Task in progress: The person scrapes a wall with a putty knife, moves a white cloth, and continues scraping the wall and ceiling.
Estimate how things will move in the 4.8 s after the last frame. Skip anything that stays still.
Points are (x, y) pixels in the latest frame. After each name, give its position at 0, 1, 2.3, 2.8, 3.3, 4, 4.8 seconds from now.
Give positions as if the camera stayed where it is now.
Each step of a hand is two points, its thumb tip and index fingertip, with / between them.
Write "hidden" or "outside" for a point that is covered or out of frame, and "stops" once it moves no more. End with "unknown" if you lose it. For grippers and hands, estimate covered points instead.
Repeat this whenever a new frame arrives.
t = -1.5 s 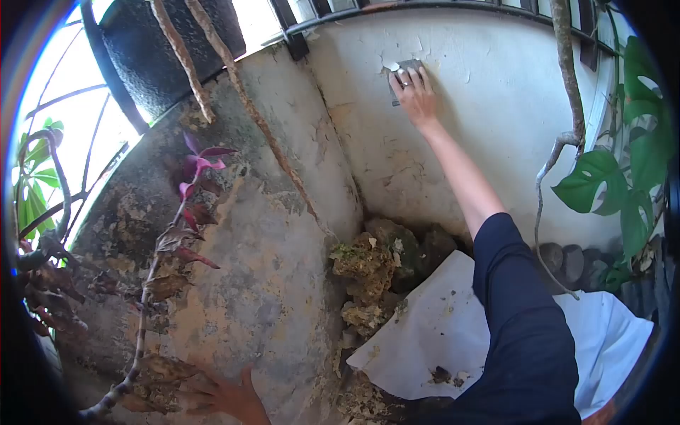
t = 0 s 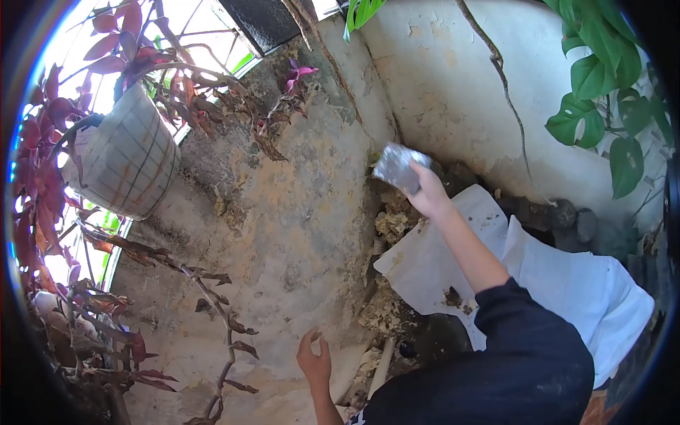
flat metal putty knife: (399, 168) (342, 82) (348, 98) (350, 94) (351, 93) (358, 95) (370, 63)
left hand: (323, 340)/(317, 330) (259, 327)/(213, 328) (261, 326)/(213, 325) (263, 329)/(210, 329) (261, 331)/(213, 324) stops
right hand: (410, 161)/(401, 156) (344, 86)/(344, 74) (351, 112)/(350, 93) (354, 105)/(354, 94) (356, 111)/(353, 97) (369, 108)/(366, 97) (370, 71)/(371, 61)

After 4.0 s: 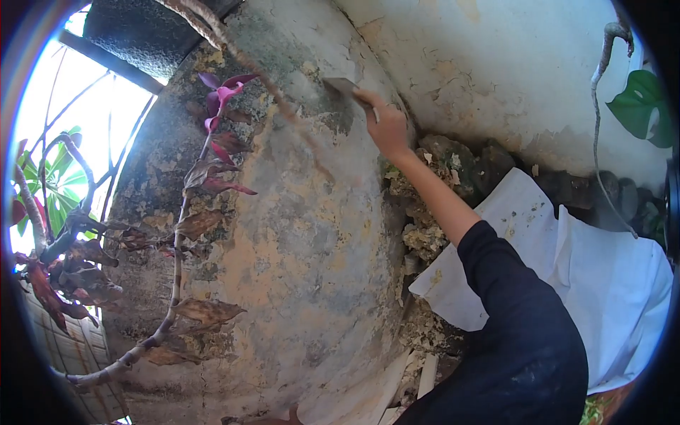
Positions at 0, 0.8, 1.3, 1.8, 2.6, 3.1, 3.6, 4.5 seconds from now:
flat metal putty knife: (346, 90) (354, 34) (322, 81) (319, 55) (318, 91) (363, 70) (338, 68) (366, 71)
right hand: (370, 107)/(361, 92) (357, 46)/(355, 31) (336, 101)/(319, 83) (331, 82)/(315, 55) (319, 113)/(314, 90) (375, 58)/(372, 60) (336, 60)/(334, 62) (371, 61)/(368, 63)

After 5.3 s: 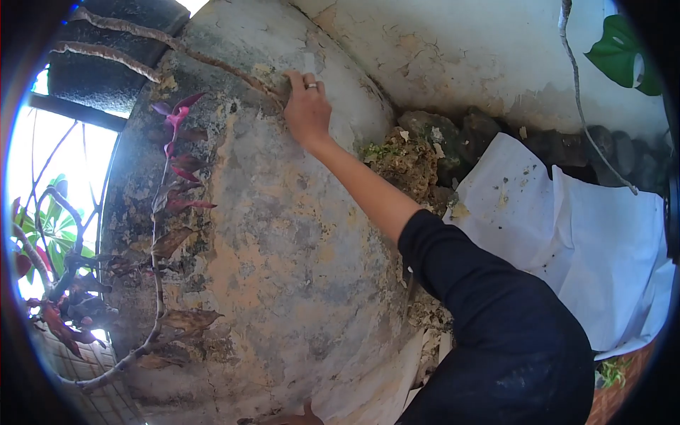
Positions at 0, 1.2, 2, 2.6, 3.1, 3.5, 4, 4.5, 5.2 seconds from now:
flat metal putty knife: (306, 67) (322, 55) (301, 50) (310, 43) (315, 47) (323, 50) (326, 44) (323, 38) (314, 46)
right hand: (296, 96)/(289, 77) (326, 72)/(326, 56) (312, 64)/(300, 46) (324, 40)/(324, 47) (331, 41)/(330, 44) (335, 40)/(334, 42) (345, 43)/(342, 46) (339, 32)/(336, 37) (327, 37)/(329, 45)

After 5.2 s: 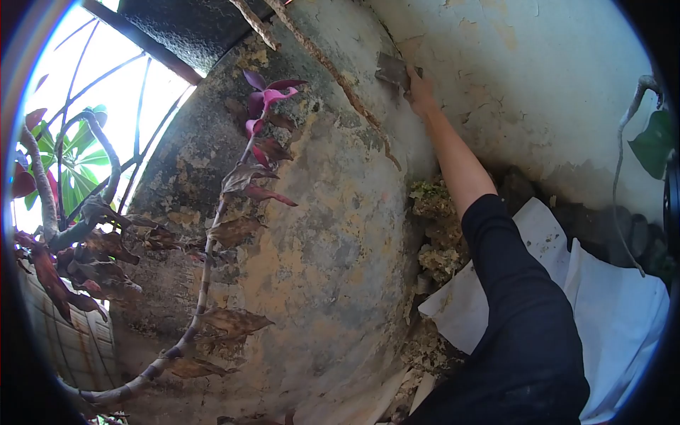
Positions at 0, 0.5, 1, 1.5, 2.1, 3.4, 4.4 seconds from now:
flat metal putty knife: (395, 71) (397, 64) (391, 61) (398, 56) (399, 94) (455, 424) outside
right hand: (410, 66)/(409, 75) (418, 66)/(416, 73) (400, 79)/(403, 64) (402, 74)/(406, 70) (411, 115)/(411, 104) (459, 423)/(455, 418) outside

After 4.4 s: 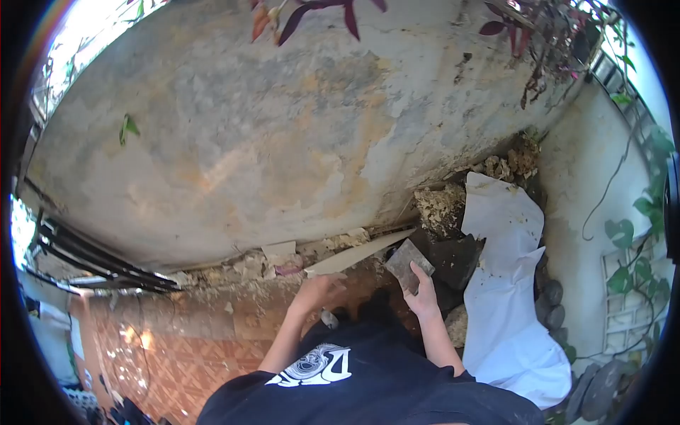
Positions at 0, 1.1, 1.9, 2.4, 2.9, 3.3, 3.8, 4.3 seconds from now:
flat metal putty knife: (409, 265) (389, 222) (279, 290) (236, 273) (235, 235) (219, 267) (198, 253) (201, 235)
left hand: (342, 289)/(342, 278) (306, 314)/(303, 307) (200, 370)/(197, 364) (184, 352)/(180, 345) (174, 330)/(173, 326) (150, 326)/(151, 321) (149, 329)/(151, 326) (183, 331)/(184, 329)
right hand: (409, 272)/(411, 261) (393, 214)/(392, 215) (277, 284)/(276, 277) (235, 270)/(236, 267) (234, 239)/(235, 232) (217, 260)/(222, 260) (195, 254)/(199, 249) (205, 236)/(202, 236)

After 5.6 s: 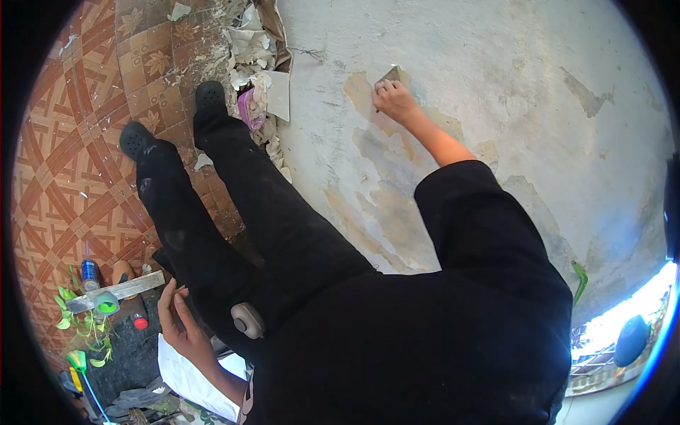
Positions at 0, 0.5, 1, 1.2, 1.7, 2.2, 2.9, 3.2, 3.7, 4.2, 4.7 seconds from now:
flat metal putty knife: (388, 81) (400, 83) (396, 81) (393, 83) (399, 83) (393, 81) (398, 88) (391, 83) (393, 89) (395, 94) (395, 94)
left hand: (174, 299)/(171, 282) (175, 307)/(171, 290) (175, 298)/(172, 281) (174, 297)/(171, 281) (176, 301)/(173, 285) (167, 297)/(165, 281) (165, 297)/(163, 281) (159, 301)/(156, 285) (152, 294)/(149, 277) unknown
right hand: (381, 96)/(384, 95) (395, 102)/(398, 101) (397, 101)/(395, 88) (391, 100)/(389, 88) (399, 99)/(399, 91) (390, 99)/(389, 90) (398, 110)/(399, 100) (388, 106)/(387, 96) (393, 111)/(392, 100) (392, 116)/(392, 105) (393, 116)/(392, 107)

